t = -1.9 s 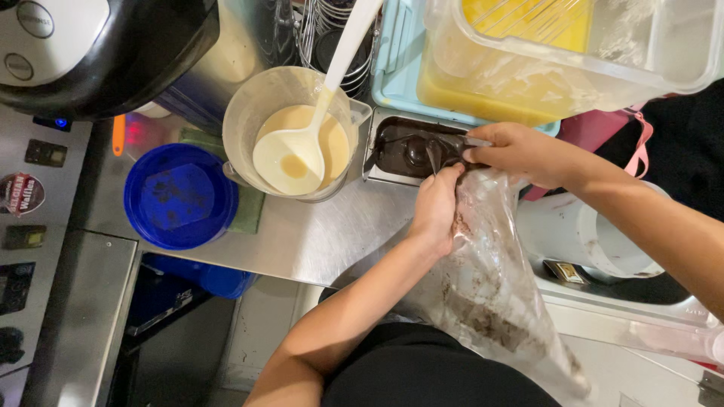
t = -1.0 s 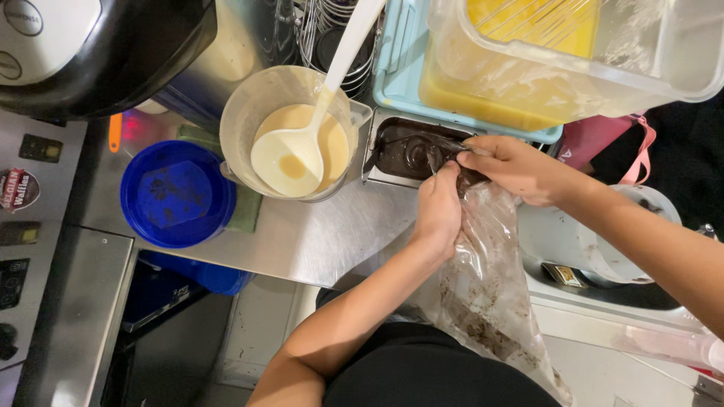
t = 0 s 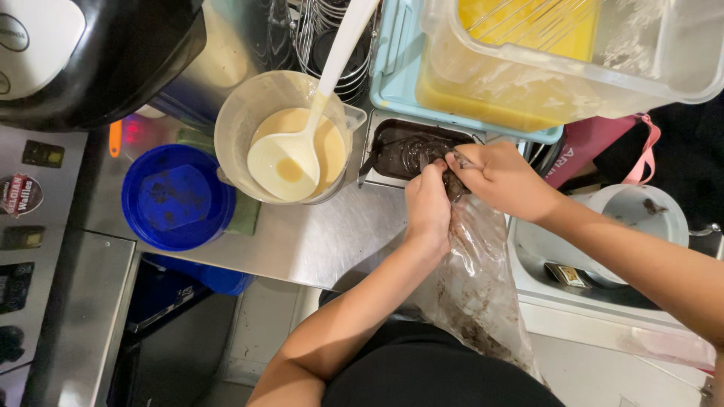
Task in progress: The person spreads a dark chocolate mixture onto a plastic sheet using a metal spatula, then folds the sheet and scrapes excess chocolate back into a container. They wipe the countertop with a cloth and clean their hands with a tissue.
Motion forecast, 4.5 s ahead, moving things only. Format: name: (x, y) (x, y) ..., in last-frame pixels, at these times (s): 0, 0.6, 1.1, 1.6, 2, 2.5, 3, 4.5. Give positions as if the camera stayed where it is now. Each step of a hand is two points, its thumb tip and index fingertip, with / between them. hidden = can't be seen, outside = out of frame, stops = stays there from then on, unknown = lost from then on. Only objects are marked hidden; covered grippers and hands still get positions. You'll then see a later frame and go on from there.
chocolate-smeared clear plastic bag: (475, 274) (472, 276) (485, 275) (482, 268) (476, 267) (477, 263) (460, 231) (397, 252)
left hand: (437, 160)/(458, 166) (439, 155)/(456, 171) (458, 181)/(469, 185) (472, 188)/(477, 191) (478, 185)/(469, 202) (482, 186)/(470, 195) (420, 182)/(415, 179) outside
right hand: (451, 159)/(465, 169) (454, 163)/(466, 171) (458, 158)/(486, 176) (475, 144)/(486, 167) (484, 142)/(487, 164) (493, 141)/(493, 167) (501, 186)/(512, 177) (394, 310)/(390, 292)

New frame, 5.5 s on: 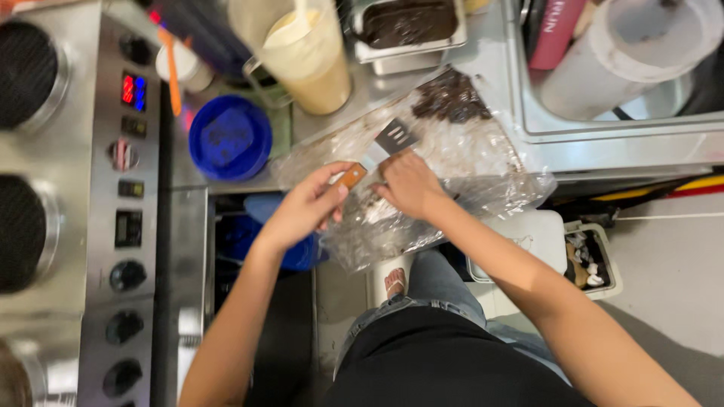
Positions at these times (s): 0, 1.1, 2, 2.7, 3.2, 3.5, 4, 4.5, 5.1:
slotted metal spatula with wooden handle: (371, 158) (397, 95) (404, 121) (446, 140) (476, 129) (481, 132) (475, 143) (476, 124) (474, 116)
left hand: (343, 192)/(349, 169) (375, 111)/(390, 93) (383, 136)/(399, 118) (431, 162)/(432, 142) (458, 167)/(456, 150) (469, 174)/(465, 153) (469, 169)/(463, 139) (468, 163)/(462, 136) (460, 157)/(458, 126)
right hand: (375, 188)/(386, 163) (373, 180)/(377, 140) (375, 178)/(383, 144) (374, 177)/(379, 130) (371, 177)/(378, 135) stops

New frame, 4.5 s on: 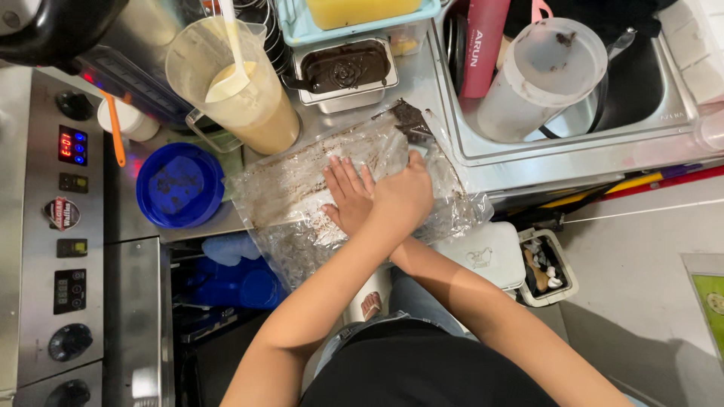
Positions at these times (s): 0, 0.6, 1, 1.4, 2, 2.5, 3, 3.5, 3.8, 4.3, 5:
chocolate-smeared clear plastic bag: (353, 192) (353, 192) (353, 192) (353, 192) (353, 192) (353, 192) (353, 192) (353, 192) (372, 200) (404, 178) (401, 116)
slotted metal spatula with wooden handle: (416, 151) (413, 144) (389, 140) (382, 139) (343, 157) outside outside outside hidden hidden hidden
left hand: (417, 188)/(407, 163) (408, 183)/(401, 154) (375, 180)/(372, 154) (370, 166)/(370, 141) (336, 195)/(330, 161) outside outside outside (354, 186)/(351, 164) (395, 144)/(385, 139) (386, 57)/(374, 56)
right hand: (324, 210)/(328, 171) (325, 209)/(328, 168) (326, 208)/(327, 167) (333, 212)/(327, 191) (331, 217)/(328, 190) (353, 202)/(343, 180) (382, 205)/(370, 184) (465, 153)/(473, 137) (439, 150)/(450, 139) (447, 132)/(448, 125) (398, 51)/(398, 57)

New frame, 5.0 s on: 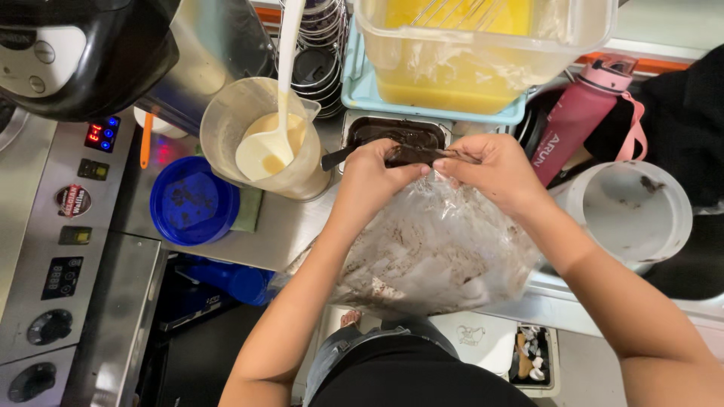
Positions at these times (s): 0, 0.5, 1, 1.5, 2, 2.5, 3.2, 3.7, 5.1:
chocolate-smeared clear plastic bag: (416, 237) (406, 229) (396, 227) (382, 223) (365, 221) (360, 223) (374, 211) (399, 222) outside
left hand: (424, 170)/(413, 157) (423, 147)/(390, 109) (408, 132)/(385, 95) (426, 147)/(389, 97) (418, 148)/(387, 97) (400, 131)/(387, 93) (386, 113)/(370, 96) (375, 158)/(373, 130) outside
right hand: (440, 166)/(439, 168) (442, 147)/(448, 165) (442, 149)/(440, 165) (446, 150)/(435, 166) (432, 156)/(417, 163) (434, 157)/(419, 170) (435, 155)/(428, 163) (466, 168)/(461, 169) outside

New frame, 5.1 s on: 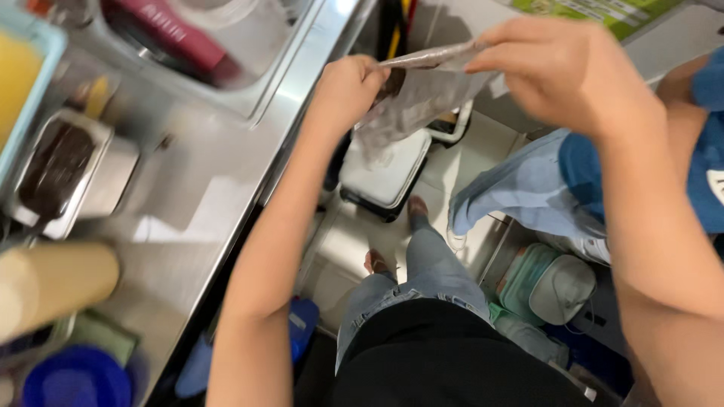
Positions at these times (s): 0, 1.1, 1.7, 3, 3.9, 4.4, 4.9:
chocolate-smeared clear plastic bag: (419, 96) (454, 53) (471, 77) (437, 137) stops
round blue lid: (77, 382) (77, 382) (77, 382) (77, 382) (77, 382) outside outside
left hand: (384, 74)/(382, 76) (462, 86)/(438, 28) (464, 71)/(476, 52) (452, 161)/(453, 157) outside outside outside
right hand: (510, 71)/(474, 60) (478, 83)/(469, 80) (553, 62)/(551, 53) (525, 126)/(519, 115) (172, 360)/(156, 361) outside/(83, 405) outside/(119, 403)

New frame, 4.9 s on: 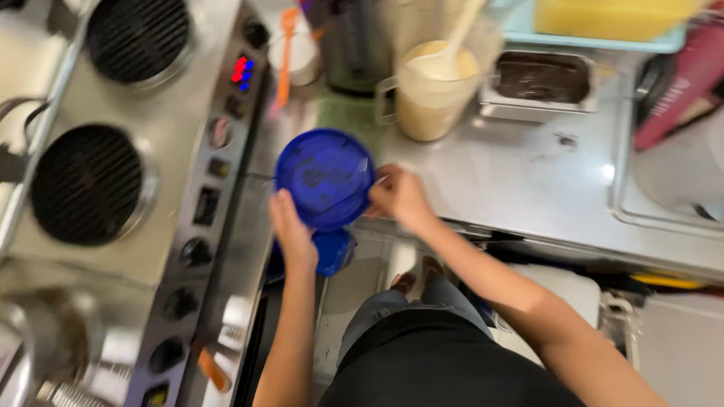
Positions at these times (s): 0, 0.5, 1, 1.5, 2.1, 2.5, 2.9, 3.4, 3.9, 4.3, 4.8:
round blue lid: (325, 177) (599, 202) outside outside outside outside (600, 401) outside outside outside outside
translucent chocolate-stained pitcher: (684, 170) (684, 170) (684, 170) (684, 170) (700, 173) outside outside outside outside outside outside
left hand: (280, 196)/(280, 188) (469, 198)/(489, 202) (543, 202)/(553, 221) (544, 192)/(553, 216) (527, 182)/(536, 208) (587, 202)/(586, 229) (615, 302)/(605, 315) outside outside outside outside
right hand: (374, 189)/(374, 181) (652, 244)/(661, 227) outside outside outside outside outside outside outside outside outside

